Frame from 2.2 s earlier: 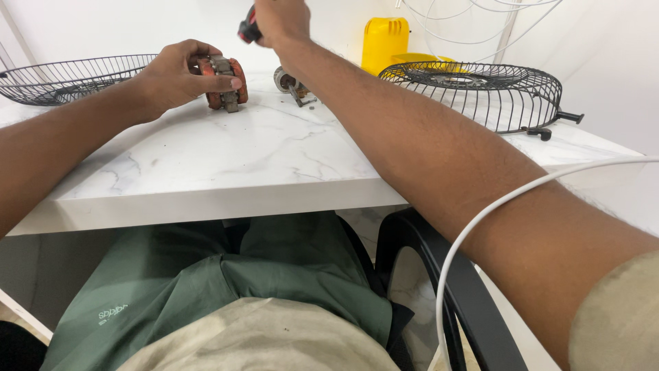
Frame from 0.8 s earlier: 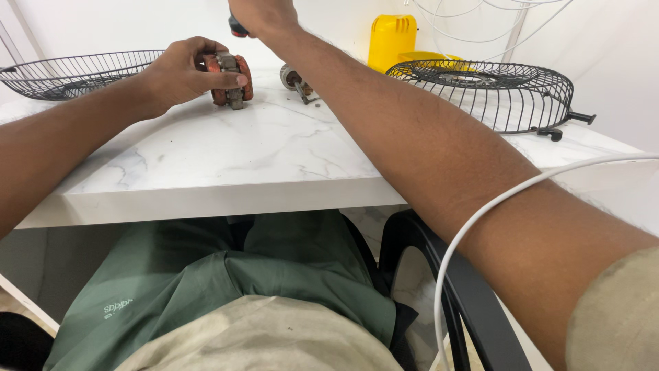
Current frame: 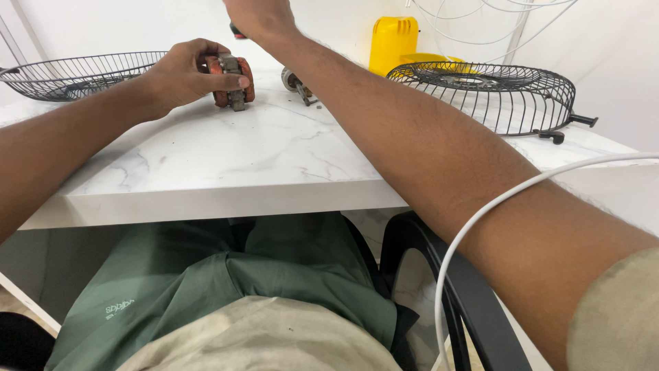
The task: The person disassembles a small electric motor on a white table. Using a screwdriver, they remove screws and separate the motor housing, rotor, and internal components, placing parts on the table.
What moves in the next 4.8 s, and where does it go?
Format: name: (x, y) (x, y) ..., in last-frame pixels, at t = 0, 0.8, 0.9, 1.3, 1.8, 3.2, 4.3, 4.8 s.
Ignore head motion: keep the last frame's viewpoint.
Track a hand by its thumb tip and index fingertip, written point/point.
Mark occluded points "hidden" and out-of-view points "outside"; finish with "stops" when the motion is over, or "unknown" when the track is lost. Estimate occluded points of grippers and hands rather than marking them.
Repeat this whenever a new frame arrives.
red and black screwdriver: (238, 25) (236, 18) (234, 19) (236, 19) (263, 23) (262, 17) (233, 19) (232, 24)
left hand: (244, 89)/(225, 56) (244, 90)/(230, 59) (244, 90)/(230, 60) (243, 91)/(229, 61) (235, 92)/(227, 59) (230, 91)/(218, 59) (237, 92)/(233, 58) (237, 93)/(232, 60)
right hand: outside/(235, 17) (233, 14)/(235, 26) (235, 22)/(238, 25) (235, 22)/(237, 24) (263, 5)/(268, 10) outside/(271, 3) outside/(233, 18) (217, 4)/(232, 11)

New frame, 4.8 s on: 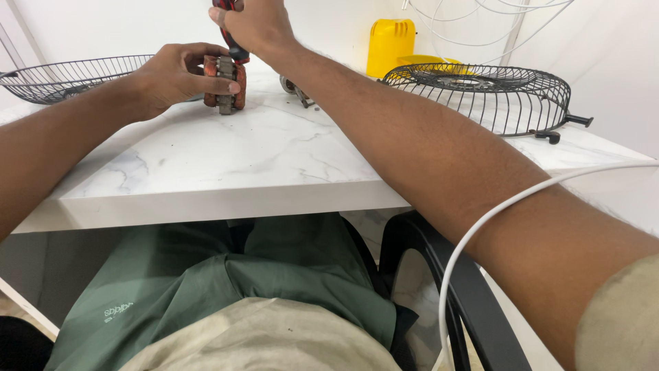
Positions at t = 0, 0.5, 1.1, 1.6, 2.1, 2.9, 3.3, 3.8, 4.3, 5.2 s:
copper-wound motor stator: (226, 85) (221, 84) (223, 84) (223, 79) (220, 86) (234, 89) (237, 91) stops
red and black screwdriver: (229, 25) (242, 22) (254, 20) (247, 16) (246, 20) (233, 22) (204, 26) (204, 19) (191, 30) (199, 32)
left hand: (234, 95)/(228, 61) (228, 93)/(223, 56) (226, 85)/(222, 57) (221, 78)/(219, 61) (223, 93)/(220, 66) (233, 111)/(216, 60) (222, 104)/(221, 71) (223, 104)/(221, 72) stops
right hand: (213, 5)/(228, 11) outside/(240, 14) outside/(253, 9) outside/(252, 7) outside/(245, 9) outside/(234, 10) (195, 1)/(200, 12) (198, 1)/(203, 8) (183, 20)/(187, 25) (194, 24)/(193, 32)

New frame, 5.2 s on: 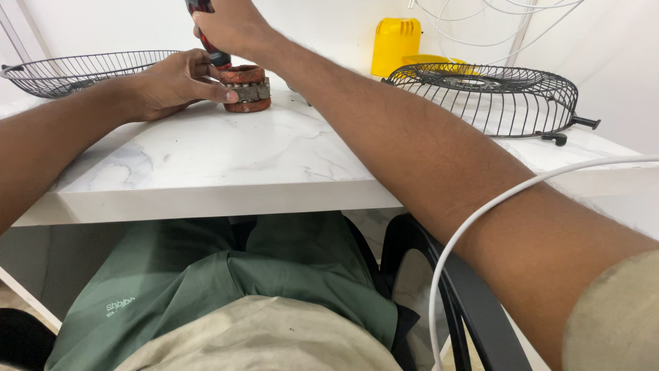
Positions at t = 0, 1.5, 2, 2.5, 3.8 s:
red and black screwdriver: (205, 27) (256, 9) (256, 14) (267, 0) (266, 12)
left hand: (233, 99)/(225, 65) (229, 99)/(224, 69) (233, 101)/(233, 85) (231, 104)/(232, 87) (243, 95)/(218, 78)
right hand: (200, 18)/(199, 26) (246, 12)/outside (244, 27)/(255, 12) (255, 14)/outside (253, 10)/outside

